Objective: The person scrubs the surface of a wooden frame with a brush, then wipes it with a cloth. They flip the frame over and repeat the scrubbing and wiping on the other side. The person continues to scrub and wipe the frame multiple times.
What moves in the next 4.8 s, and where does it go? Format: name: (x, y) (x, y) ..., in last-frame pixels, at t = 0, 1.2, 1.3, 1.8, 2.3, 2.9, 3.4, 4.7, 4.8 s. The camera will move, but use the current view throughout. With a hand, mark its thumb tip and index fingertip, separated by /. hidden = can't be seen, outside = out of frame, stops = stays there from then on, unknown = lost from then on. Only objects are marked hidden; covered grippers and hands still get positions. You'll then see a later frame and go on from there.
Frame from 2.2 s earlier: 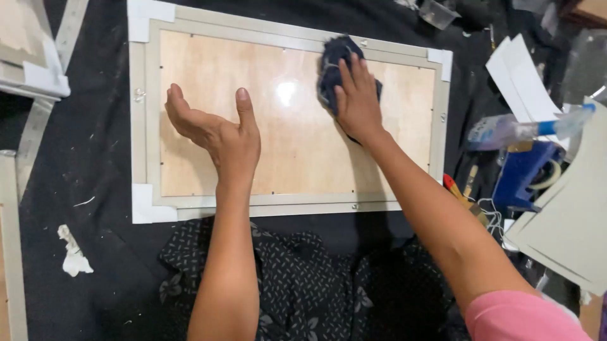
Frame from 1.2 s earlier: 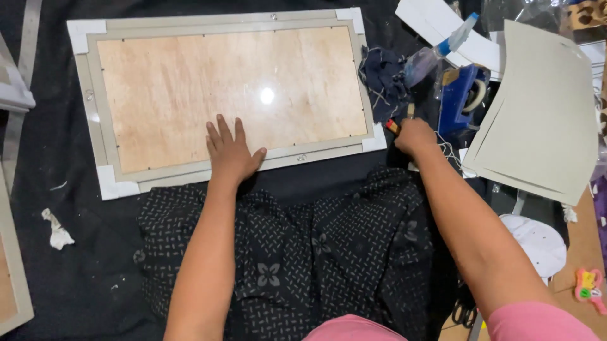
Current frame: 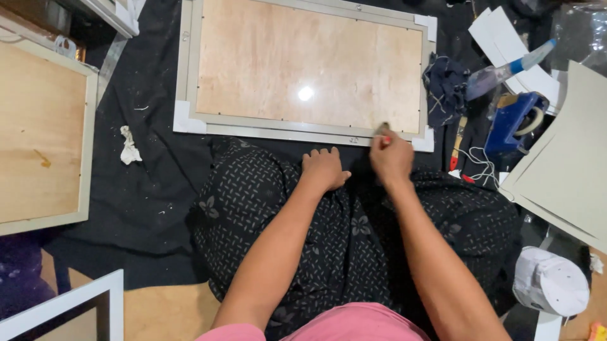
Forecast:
wide brush with red-tipped handle: (384, 135) (241, 103) (245, 109) (208, 113) (171, 115) (181, 106) (186, 16) outside outside
left hand: (348, 173)/(331, 152) (365, 123)/(346, 101) (367, 118)/(347, 100) (368, 126)/(353, 102) (322, 73)/(310, 61) (321, 58)/(308, 41) (296, 62)/(287, 55) (288, 49)/(268, 38) (292, 53)/(276, 48)
right hand: (380, 137)/(382, 132) (234, 106)/(238, 102) (238, 114)/(243, 113) (205, 115)/(203, 107) (171, 112)/(166, 115) (183, 104)/(177, 106) (191, 12)/(183, 15) outside outside

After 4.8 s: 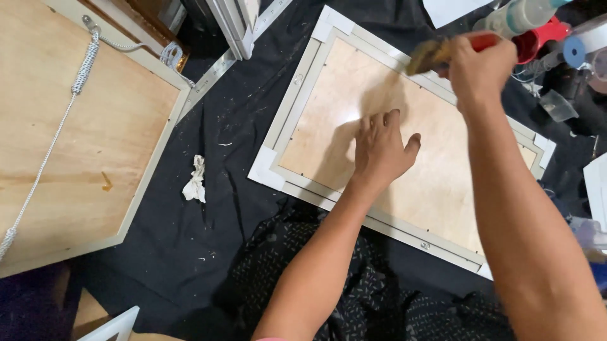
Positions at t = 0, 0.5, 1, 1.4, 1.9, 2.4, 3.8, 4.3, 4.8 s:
wide brush with red-tipped handle: (448, 51) (404, 57) (371, 22) (337, 23) (448, 114) (423, 157) (415, 40) (364, 39) (368, 65)
left hand: (416, 137)/(397, 121) (419, 148)/(399, 129) (421, 146)/(402, 130) (415, 146)/(396, 129) (437, 154)/(402, 106) (447, 165)/(434, 143) (425, 49)/(421, 30) (376, 50)/(360, 48) (379, 70)/(369, 71)
right hand: (459, 41)/(462, 40) (415, 45)/(414, 58) (381, 11)/(383, 17) (340, 14)/(344, 7) (443, 113)/(446, 106) (473, 231)/(483, 217) (485, 205)/(508, 200) (486, 212)/(512, 205) (512, 218)/(527, 217)

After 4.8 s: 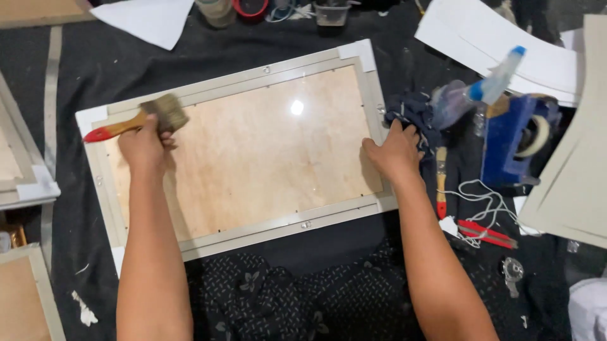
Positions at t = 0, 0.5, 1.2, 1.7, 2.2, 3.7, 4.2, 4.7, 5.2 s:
wide brush with red-tipped handle: (140, 121) (325, 106) (328, 110) (340, 170) (364, 196) (384, 144) (287, 223) (337, 228) (246, 237)
clear spray bottle with blue nozzle: (468, 96) (468, 96) (476, 88) (499, 86) (492, 106) (515, 108) stops
left hand: (151, 117)/(153, 121) (335, 113)/(336, 95) (341, 115)/(335, 99) (357, 174)/(346, 157) (374, 205)/(371, 186) (366, 147)/(390, 126) (292, 224)/(285, 212) (329, 262)/(327, 239) (312, 274)/(286, 227)
right hand: (366, 141)/(398, 121) (404, 135)/(409, 123) (460, 82)/(490, 103) (464, 104)/(498, 103) (463, 128)/(496, 125) (494, 83)/(482, 74) (448, 122)/(437, 111) (329, 230)/(327, 220) (239, 244)/(243, 233)

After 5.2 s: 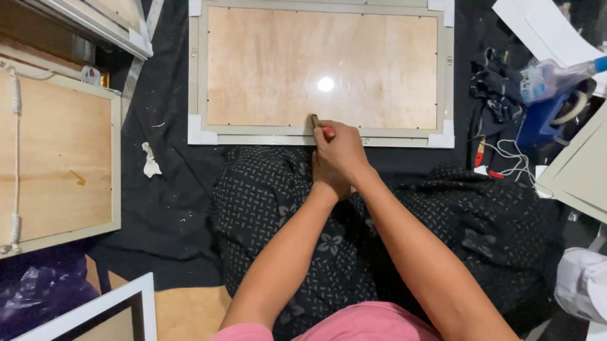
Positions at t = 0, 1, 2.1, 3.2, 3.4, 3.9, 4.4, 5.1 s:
wide brush with red-tipped handle: (322, 128) (260, 131) (200, 125) outside outside (467, 85) (224, 111) (329, 98)
left hand: (356, 188)/(339, 146) (228, 152)/(179, 137) (230, 154)/(174, 141) (228, 154)/(189, 138) (230, 155)/(189, 138) (228, 148)/(191, 133) (224, 148)/(193, 133) (230, 153)/(191, 135)
right hand: (317, 130)/(316, 127) (250, 134)/(252, 132) (195, 120)/(194, 122) outside outside (472, 77)/(479, 98) (214, 119)/(219, 120) (321, 98)/(326, 99)

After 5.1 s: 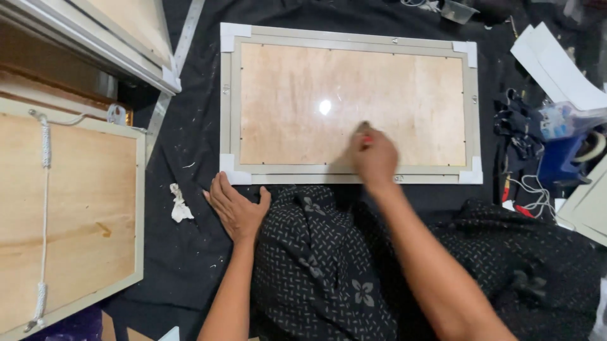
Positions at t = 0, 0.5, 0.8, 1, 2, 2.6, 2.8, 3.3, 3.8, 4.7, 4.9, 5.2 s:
wide brush with red-tipped handle: (366, 134) (405, 112) (401, 133) (304, 152) (444, 124) (281, 78) (425, 89) (233, 91) (454, 86) (451, 58) (421, 58) (221, 56)
left hand: (261, 190)/(223, 173) (261, 193)/(221, 175) (263, 189)/(220, 178) (248, 188)/(221, 180) (478, 119)/(449, 106) (283, 81)/(284, 77) (455, 92)/(441, 82) (237, 94)/(231, 89) (496, 84)/(465, 90) (475, 59)/(463, 53) (438, 61)/(425, 66) (215, 69)/(215, 68)
right hand: (359, 135)/(361, 135) (402, 112)/(403, 106) (401, 134)/(396, 147) (310, 156)/(304, 145) (473, 130)/(468, 121) (446, 133)/(451, 117) (432, 141)/(457, 113) (428, 144)/(451, 114) (428, 146)/(447, 117) (406, 152)/(445, 114) (410, 152)/(445, 113) (418, 147)/(454, 108)

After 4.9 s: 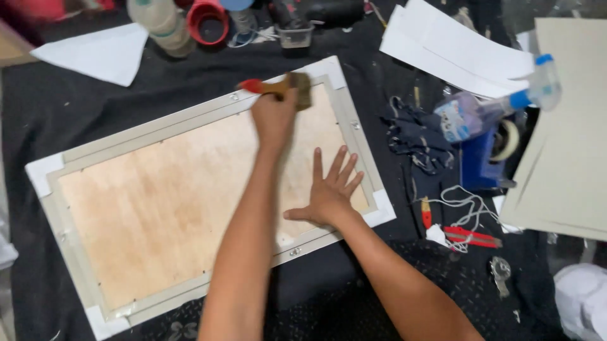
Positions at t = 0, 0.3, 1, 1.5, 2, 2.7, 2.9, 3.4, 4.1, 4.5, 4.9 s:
white picture frame with plywood backing: (211, 194) (211, 194) (211, 194) (211, 194) (211, 194) (211, 194) (211, 194) (211, 194) (223, 195) (221, 209) (185, 270)
wide brush with red-tipped handle: (280, 89) (58, 178) (356, 150) (246, 100) (9, 178) (262, 258) (335, 209) (429, 182) stops
left hand: (293, 91)/(287, 98) (66, 188)/(64, 188) (362, 161)/(349, 162) (260, 102)/(248, 107) (39, 173)/(23, 176) (286, 265)/(277, 261) (332, 271)/(314, 250) (86, 241)/(72, 246) (66, 248)/(62, 260) (28, 257)/(67, 270) outside
right hand: (285, 220)/(320, 151) (288, 215)/(323, 148) (271, 244)/(269, 207) (271, 250)/(264, 194) (268, 254)/(265, 194) (249, 291)/(244, 260) (312, 210)/(317, 193) (342, 157)/(357, 143) (337, 148)/(365, 139) (353, 135)/(370, 146) (485, 131)/(446, 140)

